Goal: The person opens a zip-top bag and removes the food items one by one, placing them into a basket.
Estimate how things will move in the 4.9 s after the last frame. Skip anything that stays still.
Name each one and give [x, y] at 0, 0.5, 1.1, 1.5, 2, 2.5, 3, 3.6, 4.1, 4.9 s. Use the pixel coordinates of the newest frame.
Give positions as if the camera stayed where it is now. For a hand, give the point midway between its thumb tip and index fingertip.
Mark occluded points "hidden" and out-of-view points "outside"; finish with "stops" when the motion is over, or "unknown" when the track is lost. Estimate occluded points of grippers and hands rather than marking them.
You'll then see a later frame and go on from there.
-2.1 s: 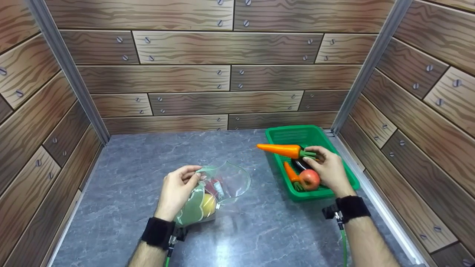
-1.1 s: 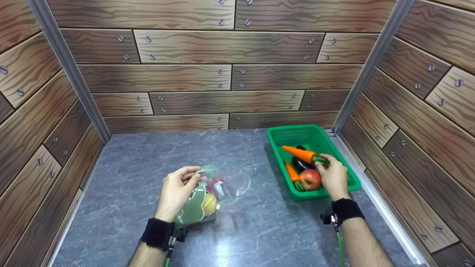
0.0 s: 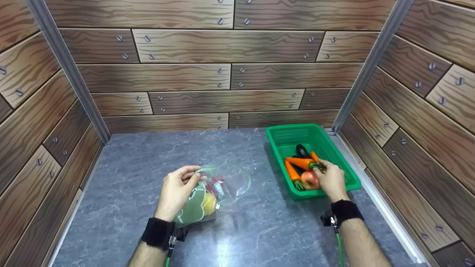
orange carrot with green top: [304, 163] [297, 164] [292, 158] stops
right hand: [320, 167] [310, 172] [301, 170] [298, 169] [299, 168] [295, 160] [283, 157] [261, 166] [244, 179] [233, 191]

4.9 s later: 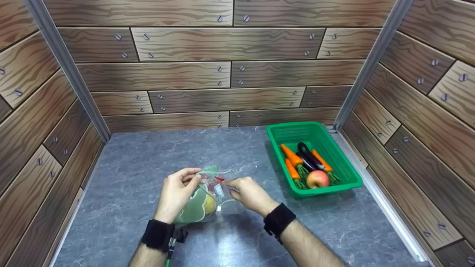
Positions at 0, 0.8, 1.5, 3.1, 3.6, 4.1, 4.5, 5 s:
clear zip-top bag with green print: [209, 194] [202, 198] [202, 198] [208, 199] [211, 196] [213, 194] [210, 189] [199, 194]
yellow peach with pink blush: [209, 203] [209, 203] [209, 203] [216, 193] [232, 181] [247, 174] [253, 170] [256, 167]
left hand: [209, 176] [204, 183] [196, 192] [202, 190] [211, 188] [220, 182] [242, 180] [245, 180]
right hand: [234, 190] [228, 196] [226, 199] [225, 195] [240, 183] [253, 178] [259, 173] [262, 170]

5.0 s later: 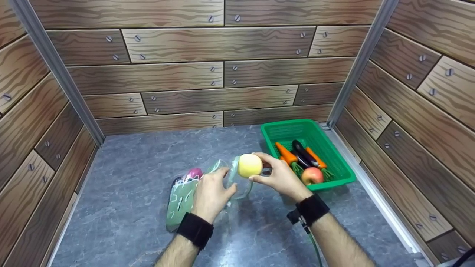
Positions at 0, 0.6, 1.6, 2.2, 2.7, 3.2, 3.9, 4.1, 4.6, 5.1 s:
clear zip-top bag with green print: [194, 194] [216, 183] [208, 181] [207, 181] [207, 180] [208, 181] [208, 182] [209, 183] [210, 185] [207, 189]
yellow peach with pink blush: [250, 165] [265, 156] [310, 154] [310, 156] [304, 158] stops
left hand: [240, 179] [225, 171] [210, 163] [208, 163] [209, 163] [210, 165] [210, 167] [211, 168] [214, 174] [211, 181]
right hand: [257, 169] [272, 159] [316, 157] [318, 158] [316, 150] [299, 144] [270, 150] [261, 155] [244, 167] [229, 180]

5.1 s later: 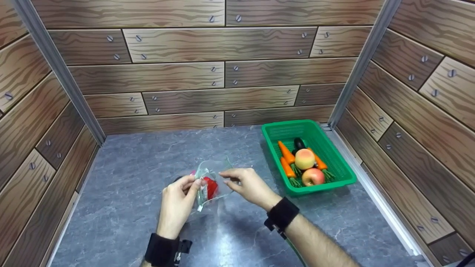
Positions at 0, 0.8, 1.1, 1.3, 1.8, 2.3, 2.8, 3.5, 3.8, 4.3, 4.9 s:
red bell pepper: [210, 188] [210, 188] [210, 188] [210, 188] [211, 191] [210, 192] [211, 194] [221, 187] [226, 184] [244, 176] [282, 164]
right hand: [229, 181] [215, 190] [212, 190] [211, 192] [213, 194] [212, 196] [213, 198] [230, 188] [236, 185] [253, 178] [291, 166]

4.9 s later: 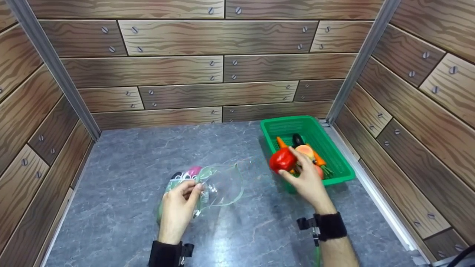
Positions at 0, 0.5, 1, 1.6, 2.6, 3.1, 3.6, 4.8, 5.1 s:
clear zip-top bag with green print: [204, 191] [204, 191] [203, 191] [203, 191] [202, 190] [199, 191] [200, 190] [200, 184] [213, 179]
red bell pepper: [283, 161] [301, 164] [301, 168] stops
purple sweet potato: [194, 172] [194, 172] [194, 172] [194, 172] [194, 172] [194, 172] [194, 172] [202, 174] [217, 172]
left hand: [210, 187] [209, 187] [209, 187] [208, 187] [209, 186] [208, 185] [207, 186] [201, 174] [213, 168]
right hand: [290, 162] [308, 163] [308, 165] [290, 163] [243, 181] [226, 187] [218, 188] [227, 174] [238, 168]

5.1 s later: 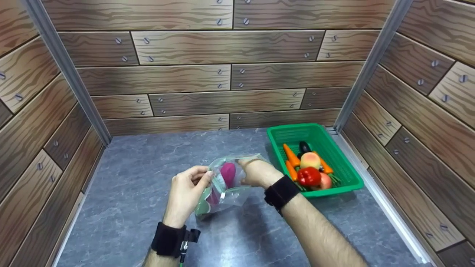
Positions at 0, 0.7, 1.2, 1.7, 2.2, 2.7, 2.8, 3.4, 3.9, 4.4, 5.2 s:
clear zip-top bag with green print: [220, 186] [219, 189] [221, 192] [223, 191] [221, 182] [219, 178] [219, 176] [219, 171] [214, 166] stops
purple sweet potato: [225, 179] [227, 184] [233, 187] [232, 187] [225, 174] [225, 162] [227, 159] [234, 138] [265, 121] [295, 122] [310, 137]
left hand: [220, 174] [222, 176] [225, 178] [225, 175] [221, 162] [215, 157] [214, 157] [208, 154] [202, 154] stops
right hand: [245, 175] [240, 188] [238, 181] [244, 187] [240, 170] [243, 156] [245, 154] [257, 133] [290, 123] [317, 127] [334, 141]

